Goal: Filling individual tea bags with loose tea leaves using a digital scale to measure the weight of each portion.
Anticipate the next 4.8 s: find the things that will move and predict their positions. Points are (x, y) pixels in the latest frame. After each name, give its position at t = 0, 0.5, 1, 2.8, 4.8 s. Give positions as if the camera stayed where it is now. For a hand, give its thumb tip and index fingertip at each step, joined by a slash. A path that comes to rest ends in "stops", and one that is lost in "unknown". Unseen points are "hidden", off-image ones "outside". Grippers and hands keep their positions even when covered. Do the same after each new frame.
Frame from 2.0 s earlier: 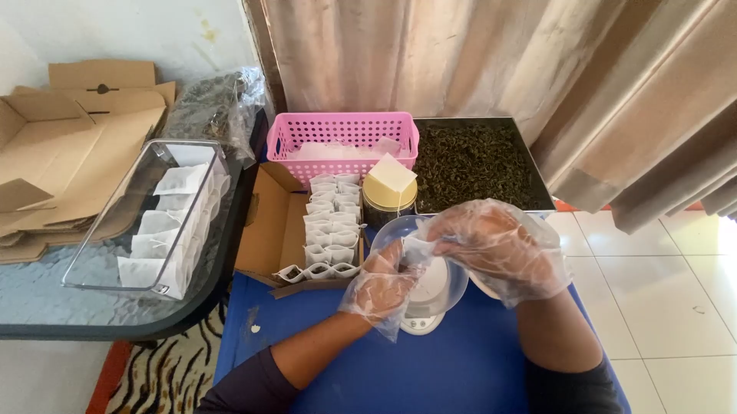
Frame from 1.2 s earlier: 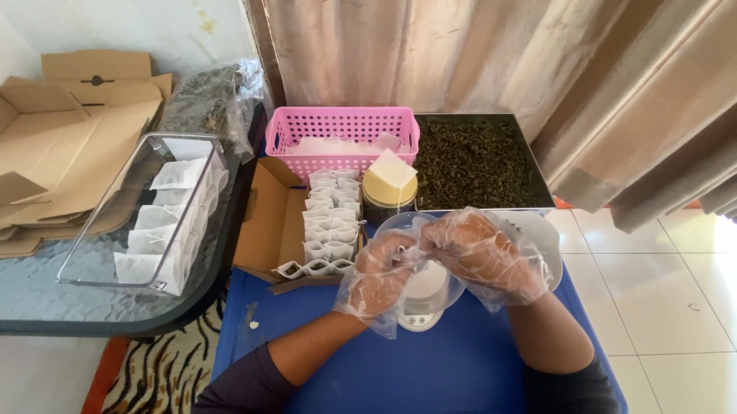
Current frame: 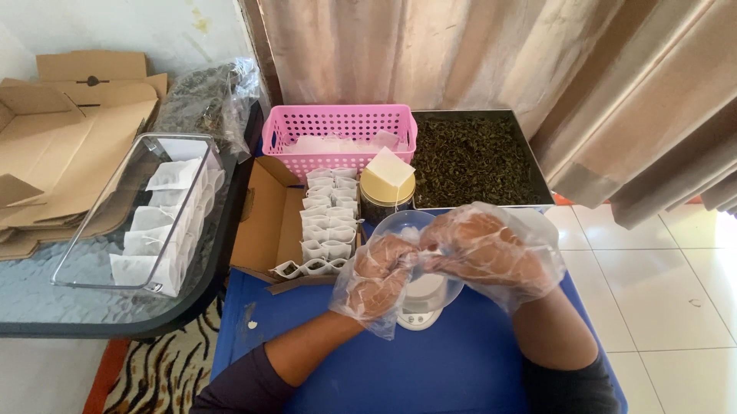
white filled tea bag: (415, 248) (415, 247) (424, 251) (276, 230) (287, 255)
left hand: (395, 261)/(399, 254) (410, 259)/(392, 260) (415, 253)/(416, 249) (459, 404)/(445, 399) (458, 397)/(446, 394)
right hand: (418, 254)/(431, 241) (420, 264)/(429, 243) (427, 261)/(432, 236) (336, 191)/(310, 209) (417, 165)/(395, 168)

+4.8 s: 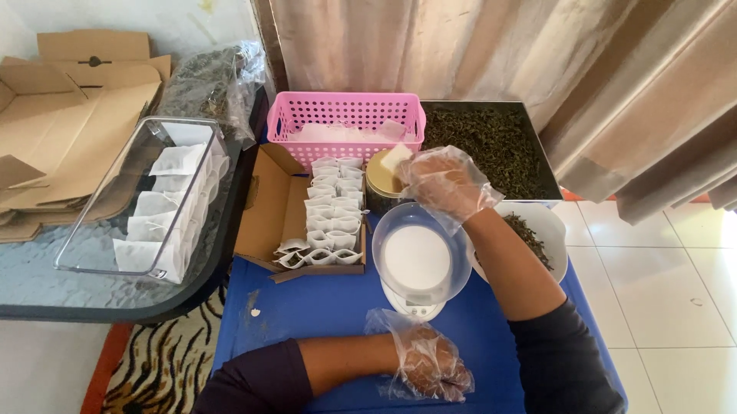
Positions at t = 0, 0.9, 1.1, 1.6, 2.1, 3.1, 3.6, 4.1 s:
white drawstring tea bag: (398, 160) (423, 208) (422, 195) (426, 207) (416, 192) (415, 208) stops
left hand: (459, 393)/(447, 388) (414, 201)/(411, 206) (417, 201)/(415, 204) (411, 194)/(415, 190) (412, 190)/(411, 193) (415, 195)/(417, 196) (405, 204)/(407, 206) (407, 197)/(407, 199)
right hand: (425, 157)/(403, 161) (427, 201)/(421, 196) (429, 191)/(423, 180) (436, 186)/(434, 185) (437, 183)/(424, 176) (417, 201)/(412, 199) (424, 203)/(411, 209) (429, 198)/(414, 199)

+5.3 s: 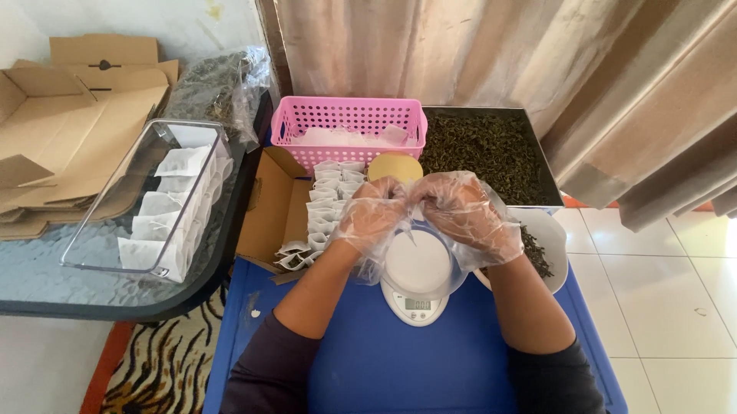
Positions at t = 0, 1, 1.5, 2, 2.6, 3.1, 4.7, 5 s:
left hand: (408, 193)/(410, 201) (407, 204)/(406, 208) (404, 214)/(399, 213) (404, 206)/(409, 204) (406, 213)/(410, 213) (408, 214)/(412, 213) (404, 212)/(406, 212) (395, 205)/(391, 207)
right hand: (426, 199)/(413, 199) (433, 212)/(429, 211) (424, 211)/(432, 221) (512, 167)/(510, 159) (460, 166)/(458, 153) (478, 153)/(480, 152) (474, 171)/(475, 184) (497, 231)/(468, 216)

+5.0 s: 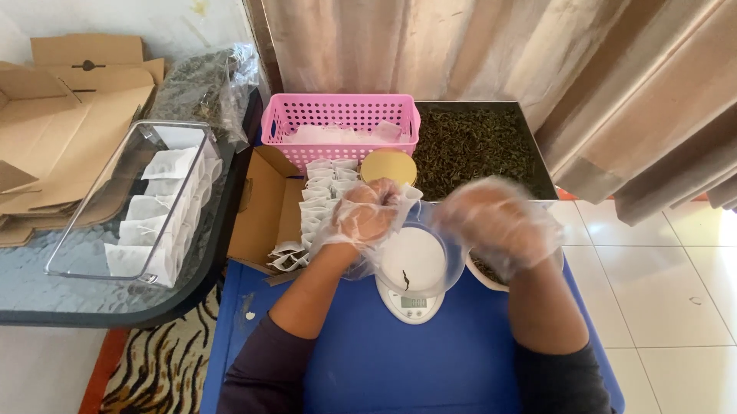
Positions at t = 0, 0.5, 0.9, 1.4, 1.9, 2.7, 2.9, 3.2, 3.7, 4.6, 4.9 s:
white drawstring tea bag: (407, 204) (406, 205) (405, 205) (407, 209) (409, 210) (411, 211) (412, 211) (413, 213) stops
left hand: (386, 204)/(382, 206) (393, 202)/(397, 201) (393, 202)/(397, 202) (394, 204)/(396, 204) (396, 212)/(398, 214) (396, 216)/(384, 208) (396, 217)/(398, 217) (405, 218)/(404, 220) stops
right hand: (484, 233)/(455, 218) (386, 227)/(376, 225) (473, 179)/(465, 182) (471, 168)/(457, 170) (479, 166)/(490, 166) (519, 191)/(521, 183) (500, 169)/(506, 157) (458, 160)/(456, 154) (473, 155)/(476, 152) (470, 148)/(471, 144) (469, 136)/(470, 132)

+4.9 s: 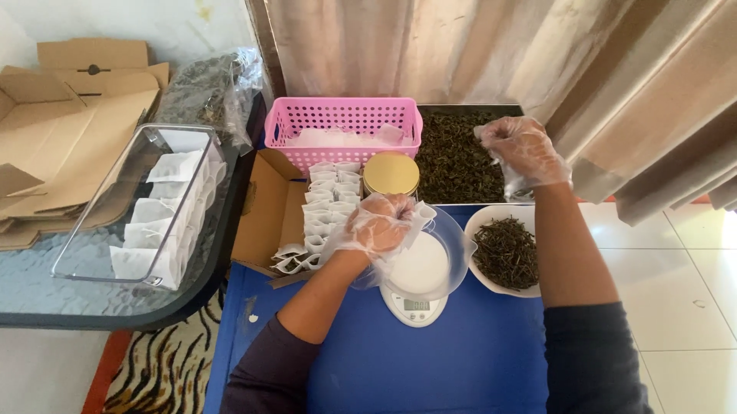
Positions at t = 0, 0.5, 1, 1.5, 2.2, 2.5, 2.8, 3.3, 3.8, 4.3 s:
left hand: (407, 221)/(407, 222) (408, 217)/(404, 222) (405, 223)/(406, 224) (409, 219)/(409, 225) (408, 210)/(407, 207) (405, 214)/(410, 215) (405, 212)/(402, 213) (403, 211)/(406, 213) (398, 214)/(393, 209) (413, 214)/(415, 216)
right hand: (473, 140)/(474, 136) (469, 154)/(467, 150) (440, 172)/(441, 172) (427, 197)/(428, 199) (440, 210)/(423, 211) (446, 236)/(433, 235) (427, 267)/(418, 283) (427, 260)/(406, 253) (439, 215)/(437, 219) (427, 199)/(415, 195)

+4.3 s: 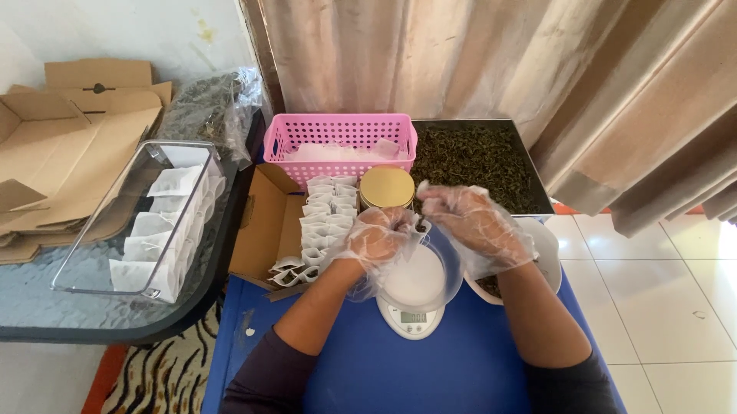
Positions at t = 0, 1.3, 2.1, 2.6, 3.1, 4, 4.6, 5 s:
left hand: (412, 227)/(414, 228) (383, 234)/(380, 244) (390, 235)/(395, 249) (391, 234)/(395, 252) (395, 237)/(406, 240) (399, 240)/(409, 237) stops
right hand: (423, 211)/(412, 208) (463, 199)/(454, 189) (464, 165)/(463, 168) (453, 181)/(452, 181) (450, 175)/(452, 179) (413, 218)/(412, 216) (448, 195)/(444, 192) (495, 178)/(504, 178)

